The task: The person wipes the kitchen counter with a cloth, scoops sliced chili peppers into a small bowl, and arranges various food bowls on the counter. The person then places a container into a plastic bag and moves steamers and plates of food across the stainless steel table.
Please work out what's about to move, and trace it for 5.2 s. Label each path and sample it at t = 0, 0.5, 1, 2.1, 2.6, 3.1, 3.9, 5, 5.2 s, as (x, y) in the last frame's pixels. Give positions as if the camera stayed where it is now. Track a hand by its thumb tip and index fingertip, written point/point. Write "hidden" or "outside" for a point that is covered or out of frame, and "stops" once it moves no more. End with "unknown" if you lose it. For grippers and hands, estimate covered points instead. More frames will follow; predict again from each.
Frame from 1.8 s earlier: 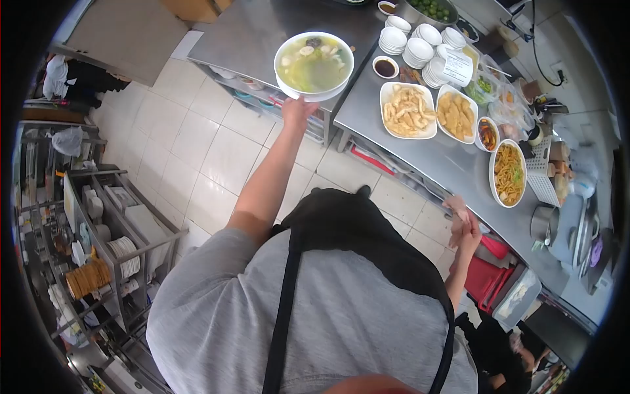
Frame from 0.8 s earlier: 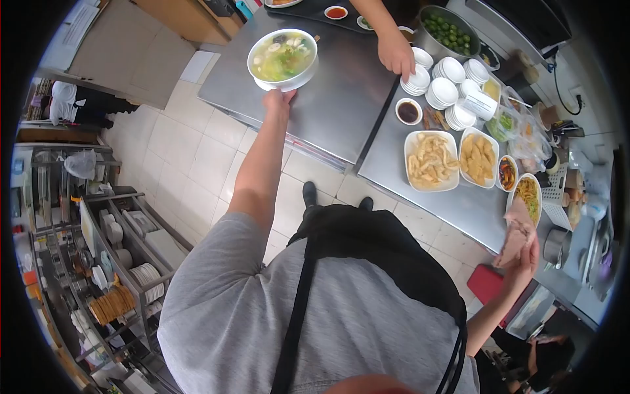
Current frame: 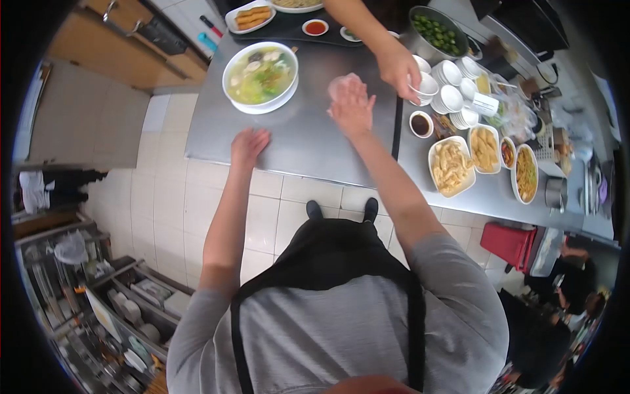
pink wiping cloth: (344, 89) (374, 112) (451, 236) (518, 210) (510, 196) (513, 183) (503, 190) stops
small white sauce dish: (425, 86) (425, 86) (431, 93) (434, 124) (446, 107) (449, 108) (462, 113) (496, 163) (518, 203)
left hand: (249, 126)/(254, 126) (343, 124)/(346, 120) (430, 83)/(425, 76) (440, 136)/(433, 120) (454, 118)/(444, 101) (456, 121)/(446, 104) (468, 123)/(459, 105) (496, 173)/(496, 156) (517, 210)/(518, 199)
right hand: (337, 103)/(344, 82) (370, 130)/(376, 109) (468, 245)/(464, 237) (523, 219)/(525, 210) (518, 200)/(516, 195) (524, 176)/(523, 177) (518, 182)/(517, 177) (514, 225)/(517, 218) (507, 251)/(508, 247)

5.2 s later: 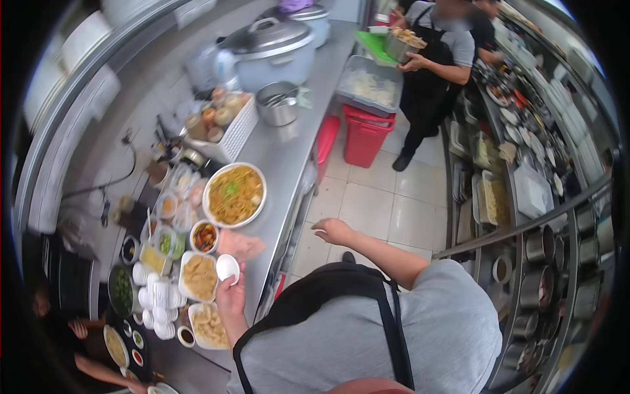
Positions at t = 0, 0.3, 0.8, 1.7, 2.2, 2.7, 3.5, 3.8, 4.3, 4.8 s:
small white sauce dish: (227, 269) (306, 199) (366, 124) (416, 80) (403, 62) (417, 66) (405, 38) (394, 40) (385, 27) (383, 26)
left hand: (233, 275)/(229, 259) (311, 204)/(309, 190) (368, 126)/(368, 122) (415, 79)/(420, 82) (404, 61)/(405, 63) (419, 66)/(417, 68) (408, 38)/(404, 38) (398, 40)/(393, 40) (388, 26)/(383, 27) (385, 26)/(382, 27)
right hand: (318, 232)/(315, 226) (430, 245)/(432, 244) (407, 193)/(407, 192) (422, 141)/(425, 143) (436, 116)/(437, 117) (447, 84)/(445, 84) (417, 55)/(417, 57) (427, 62)/(427, 64) (420, 63)/(422, 64) (415, 29)/(415, 30)

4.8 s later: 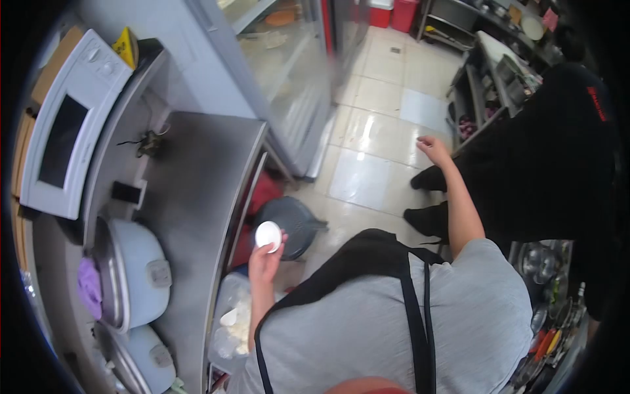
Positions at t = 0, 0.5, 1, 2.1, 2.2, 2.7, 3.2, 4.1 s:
small white sauce dish: (268, 236) (333, 95) (358, 40) (472, 19) (485, 24) (515, 42) (531, 63) (542, 86)
metal spoon: hidden hidden hidden (545, 89) (545, 89) (548, 99) (542, 91) (550, 77)
left hand: (272, 243)/(271, 227) (335, 99)/(336, 93) (359, 41)/(362, 41) (469, 15)/(472, 19) (482, 19)/(485, 23) (513, 37)/(515, 42) (529, 59)/(530, 63) (542, 83)/(542, 87)
right hand: (418, 141)/(419, 137) (434, 74)/(434, 72) (456, 63)/(458, 64) (532, 76)/(534, 78) (539, 89)/(540, 91) (551, 103)/(550, 105) (543, 97)/(543, 98) (550, 83)/(550, 84)

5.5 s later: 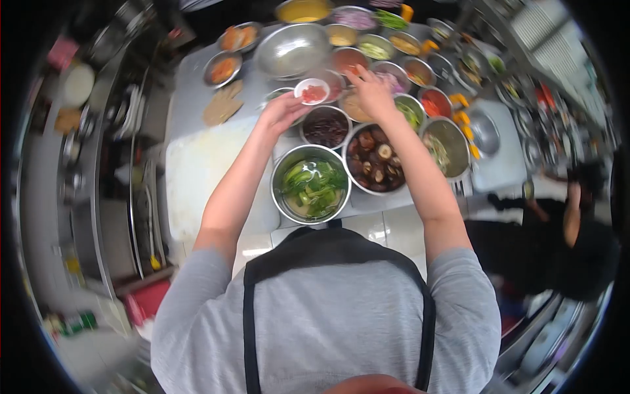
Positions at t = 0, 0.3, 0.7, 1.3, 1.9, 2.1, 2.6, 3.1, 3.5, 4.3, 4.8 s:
small white sauce dish: (312, 92) (414, 149) (452, 323) (500, 316) (543, 338) (555, 316) (571, 268) (575, 263) (575, 252) (591, 238) (596, 228)
left hand: (301, 95)/(305, 89) (404, 147)/(411, 142) (453, 318)/(455, 317) (504, 312)/(502, 311) (546, 335)/(545, 335) (557, 314)/(556, 312) (572, 266)/(571, 265) (577, 260)/(575, 261) (576, 250)/(575, 250) (592, 236)/(590, 236) (597, 226)/(595, 226)
right hand: (361, 84)/(352, 71) (437, 210)/(445, 199) (438, 347)/(442, 346) (479, 358)/(482, 357) (517, 348)/(517, 347) (533, 332)/(533, 333) (538, 319)/(542, 324) (551, 301)/(555, 300) (554, 299)/(556, 300) (564, 288)/(566, 287) (571, 285)/(572, 288)

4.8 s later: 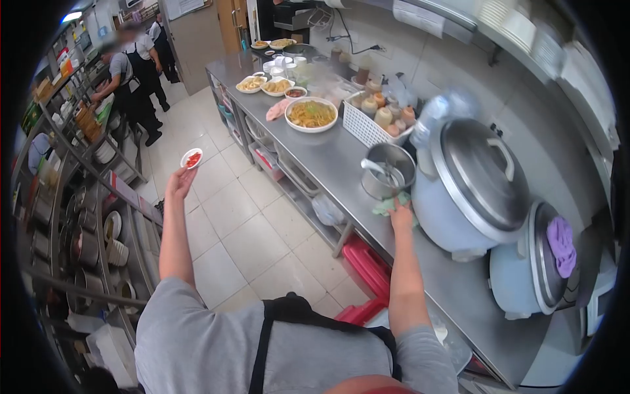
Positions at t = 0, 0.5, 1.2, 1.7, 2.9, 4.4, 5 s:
pink wiping cloth: (279, 108) (279, 108) (279, 108) (279, 108) (270, 107) (308, 134) hidden
small white sauce dish: (192, 159) (192, 106) (221, 61) (248, 67) hidden (268, 44) (268, 44)
light green cloth: (392, 206) (396, 209) (380, 190) (380, 190) (380, 190) (380, 190) hidden
left hand: (185, 164)/(188, 162) (186, 111)/(191, 112) (217, 65)/(218, 66) (246, 68)/(247, 68) (272, 10)/(275, 6) (264, 61)/(267, 63) (257, 72)/(260, 69)
right hand: (392, 207)/(397, 196) (396, 214)/(400, 209) (306, 56)/(311, 53) unknown

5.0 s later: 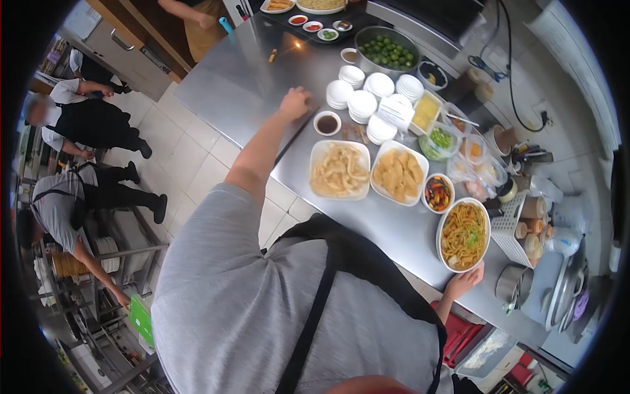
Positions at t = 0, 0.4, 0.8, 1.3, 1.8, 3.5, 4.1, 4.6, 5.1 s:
pink wiping cloth: hidden hidden hidden hidden (304, 237) (281, 22) (283, 9) (268, 65) (226, 112)
wooden clothespin: (273, 56) (273, 51) (289, 79) (348, 134) hidden hidden hidden hidden hidden
left hand: (309, 104)/(311, 95) (284, 54)/(279, 55) (286, 82)/(284, 82) (327, 133)/(330, 126) (217, 189)/(219, 188) (198, 79)/(193, 71) (198, 78)/(192, 71) (195, 80)/(189, 72) (217, 90)/(218, 78)
right hand: (464, 266)/(477, 263) (462, 266)/(475, 265) (462, 262)/(474, 262) (464, 270)/(472, 266) (299, 237)/(288, 233) (271, 25)/(272, 17) (275, 4)/(275, 1) (260, 61)/(262, 57) (213, 115)/(216, 100)

